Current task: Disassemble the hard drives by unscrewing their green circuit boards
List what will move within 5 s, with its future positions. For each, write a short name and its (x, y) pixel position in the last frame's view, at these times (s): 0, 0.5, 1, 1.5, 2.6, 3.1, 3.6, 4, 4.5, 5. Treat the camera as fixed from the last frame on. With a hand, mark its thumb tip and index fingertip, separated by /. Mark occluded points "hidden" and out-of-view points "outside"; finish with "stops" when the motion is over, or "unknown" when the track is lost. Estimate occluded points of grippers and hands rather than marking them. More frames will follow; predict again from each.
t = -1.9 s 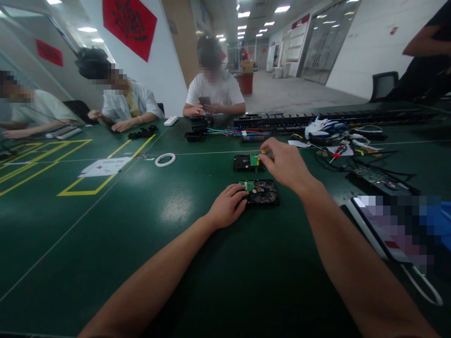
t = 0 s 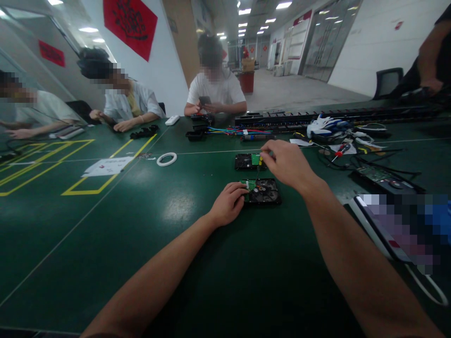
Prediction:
left hand: (243, 197)/(251, 192) (244, 198)/(250, 194) (244, 201)/(248, 199) stops

